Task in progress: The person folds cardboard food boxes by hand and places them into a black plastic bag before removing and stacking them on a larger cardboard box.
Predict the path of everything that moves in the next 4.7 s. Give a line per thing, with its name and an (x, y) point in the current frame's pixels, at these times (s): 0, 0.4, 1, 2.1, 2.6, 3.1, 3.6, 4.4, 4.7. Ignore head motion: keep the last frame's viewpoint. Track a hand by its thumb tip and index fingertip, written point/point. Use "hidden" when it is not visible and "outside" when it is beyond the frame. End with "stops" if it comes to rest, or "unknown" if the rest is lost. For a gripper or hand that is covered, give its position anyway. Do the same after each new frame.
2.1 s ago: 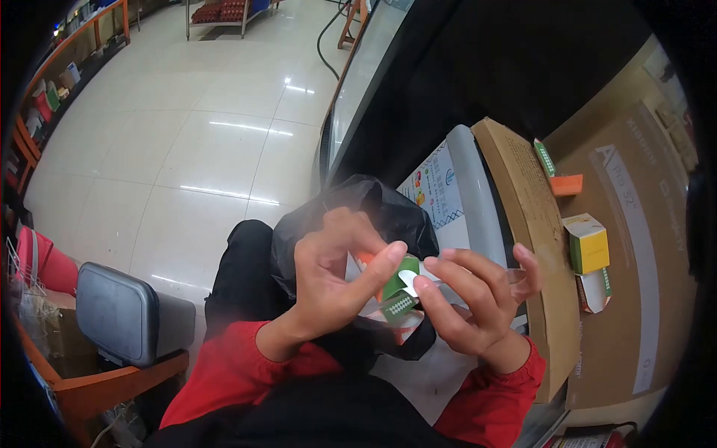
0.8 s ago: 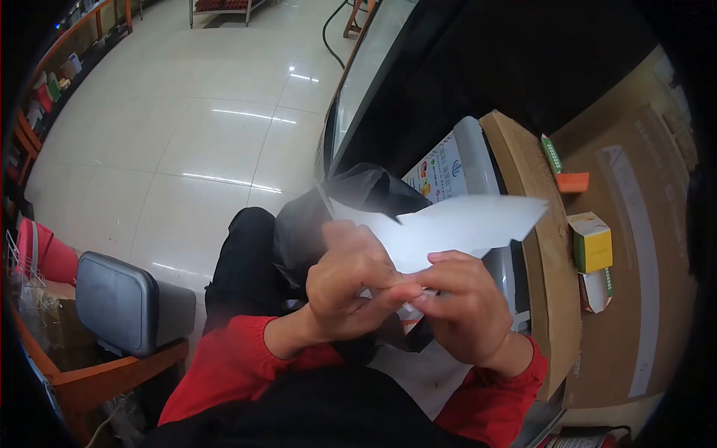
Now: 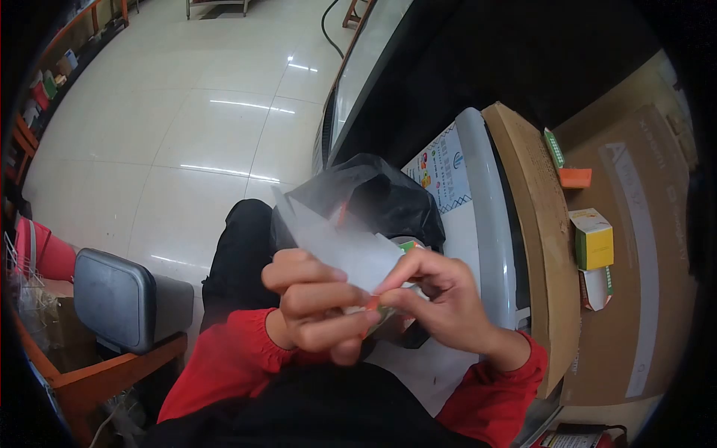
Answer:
yellow, green and orange food box: (347, 258) (320, 248) (412, 261) (406, 228) (398, 220) (377, 207) (431, 246) (400, 165) (356, 160)
left hand: (366, 330)/(374, 316) (324, 332)/(331, 304) (393, 210)/(390, 211) (409, 255)/(421, 241) (408, 254)/(409, 240) (404, 258)/(390, 225) (419, 258)/(401, 229) (380, 203)/(378, 184) (309, 219)/(319, 158)
right hand: (382, 301)/(383, 296) (367, 315)/(352, 277) (455, 196)/(440, 202) (441, 255)/(456, 247) (432, 252)/(445, 244) (407, 261)/(409, 225) (432, 249)/(427, 209) (413, 255)/(447, 202) (437, 259)/(433, 228)

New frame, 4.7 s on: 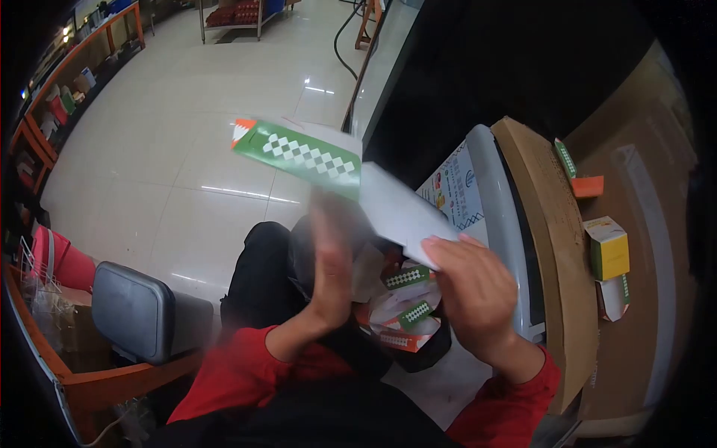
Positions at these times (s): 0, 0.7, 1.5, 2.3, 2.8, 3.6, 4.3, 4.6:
yellow, green and orange food box: (358, 185) (379, 195) (385, 218) (405, 217) (321, 218) (332, 230) (468, 239) (459, 239)
left hand: (314, 241)/(327, 183) (358, 228)/(364, 207) (367, 258)/(374, 235) (358, 214)/(362, 214) (373, 260)/(357, 253) (405, 250)/(397, 230) (381, 280)/(415, 234) (397, 237)/(389, 229)
right hand: (439, 277)/(433, 247) (475, 269)/(484, 265) (462, 277)/(455, 260) (392, 297)/(424, 246) (426, 284)/(435, 274) (419, 266)/(418, 244) (445, 268)/(457, 241) (425, 299)/(421, 286)

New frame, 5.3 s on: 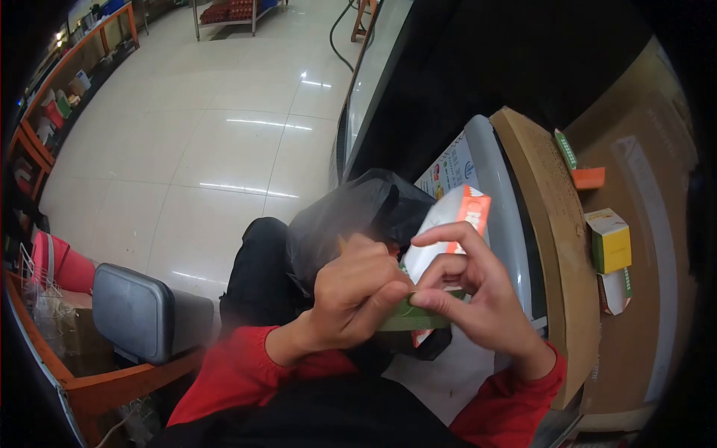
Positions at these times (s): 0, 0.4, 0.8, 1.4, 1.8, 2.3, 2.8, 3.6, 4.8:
yellow, green and orange food box: (426, 263) (429, 249) (412, 204) (396, 245) (382, 237) (401, 243) (401, 239) (494, 305) (525, 208)
left hand: (405, 288)/(411, 280) (380, 252)/(388, 225) (380, 224)/(377, 200) (408, 256)/(406, 240) (393, 250)/(387, 235) (371, 261)/(369, 251) (371, 234)/(365, 222) (286, 248)/(266, 184) (455, 190)/(481, 186)
right hand: (422, 295)/(419, 254) (502, 190)/(512, 161) (418, 272)/(416, 250) (436, 254)/(439, 246) (419, 257)/(416, 240) (428, 282)/(436, 271) (408, 294)/(412, 252) (532, 306)/(533, 300) (567, 254)/(578, 190)

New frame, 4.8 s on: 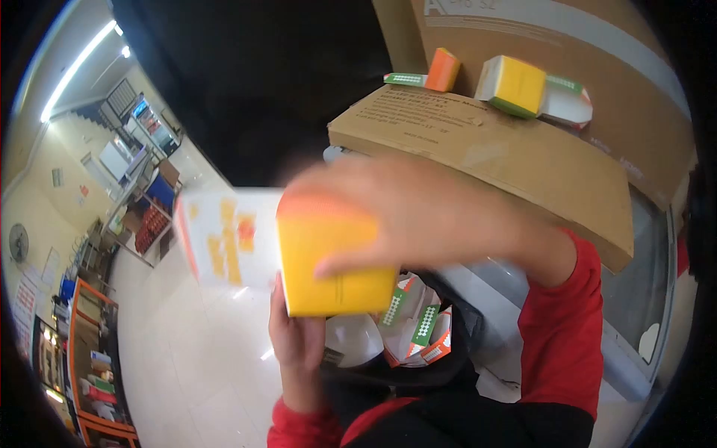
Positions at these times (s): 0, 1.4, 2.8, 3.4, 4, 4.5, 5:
yellow, green and orange food box: (308, 252) (467, 132) (464, 137) (465, 137) (466, 137) (465, 142) (465, 148)
yellow, green and orange food box: (512, 86) (512, 86) (525, 95) (568, 64) (568, 93) (595, 126) (503, 116)
left hand: (276, 285)/(295, 258) (420, 132)/(441, 111) (439, 128)/(431, 111) unknown
right hand: (331, 267)/(312, 194) (453, 90)/(462, 84) (508, 86)/(516, 72) (583, 52)/(584, 53) (580, 75)/(571, 60) (607, 112)/(604, 102) (527, 122)/(529, 114)

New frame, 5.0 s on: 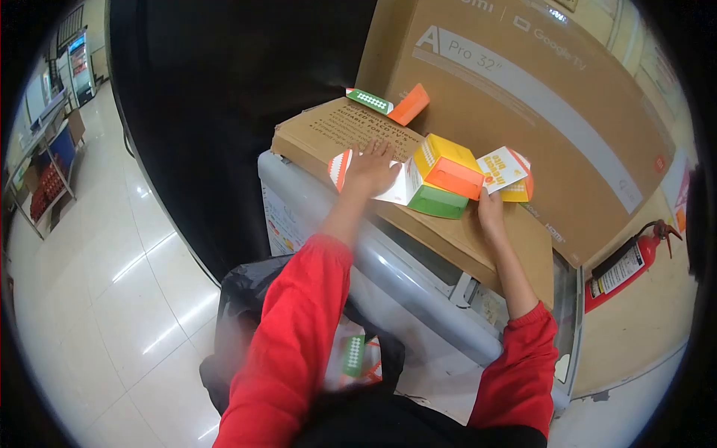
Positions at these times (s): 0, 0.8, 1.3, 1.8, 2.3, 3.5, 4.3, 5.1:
yellow, green and orange food box: (420, 193) (414, 195) (423, 185) (448, 185) (434, 193) (467, 183) stops
yellow, green and orange food box: (457, 168) (447, 176) (445, 190) (458, 193) (457, 193) (484, 196) stops
yellow, green and orange food box: (518, 187) (518, 187) (518, 187) (518, 187) (558, 200) (435, 164) (422, 164) (421, 171)
left hand: (398, 165)/(389, 144) (396, 165)/(393, 144) (395, 161)/(401, 135) (454, 176)/(439, 152) (465, 182)/(461, 176) (438, 139)/(423, 132) (404, 146)/(377, 128) (381, 119)/(321, 95)
right hand: (482, 182)/(482, 174) (490, 151)/(505, 121) (428, 171)/(433, 152) (546, 165)/(563, 147) (559, 199)/(578, 177) (440, 178)/(444, 126) (429, 189)/(435, 137) (427, 193)/(427, 146)

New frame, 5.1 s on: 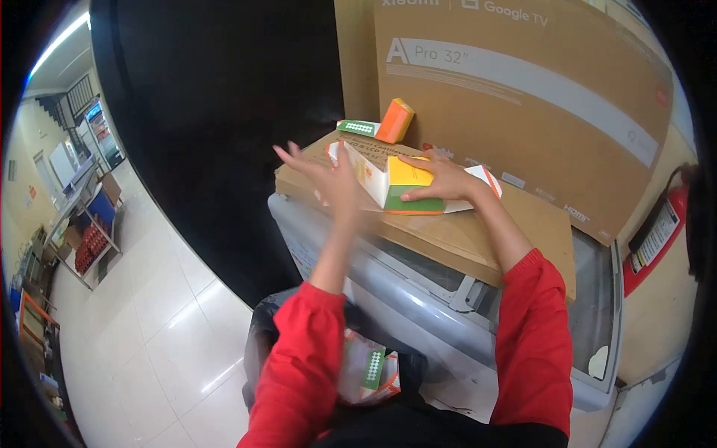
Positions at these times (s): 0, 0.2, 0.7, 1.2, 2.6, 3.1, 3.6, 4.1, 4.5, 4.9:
yellow, green and orange food box: (406, 184) (405, 184) (405, 188) (401, 190) (400, 185) (335, 189) stops
yellow, green and orange food box: (391, 122) (391, 122) (391, 122) (388, 125) (408, 116) (430, 172) (430, 181) (424, 184) (426, 181) (429, 181)
left hand: (341, 147)/(283, 142) (358, 146)/(365, 117) (390, 164)/(387, 158) (397, 174)/(387, 154) (344, 146)/(367, 148) (394, 175)/(381, 144) (407, 212)/(393, 154) (410, 204)/(397, 164) (395, 170)/(393, 154) (397, 171)/(394, 155)
right hand: (407, 203)/(405, 158) (406, 205)/(402, 159) (406, 207)/(402, 158) (396, 118)/(386, 100) (428, 110)/(412, 112) (448, 178)/(457, 173) (483, 127)/(520, 97) (403, 169)/(410, 150) (369, 373)/(360, 367) (369, 383)/(356, 377)

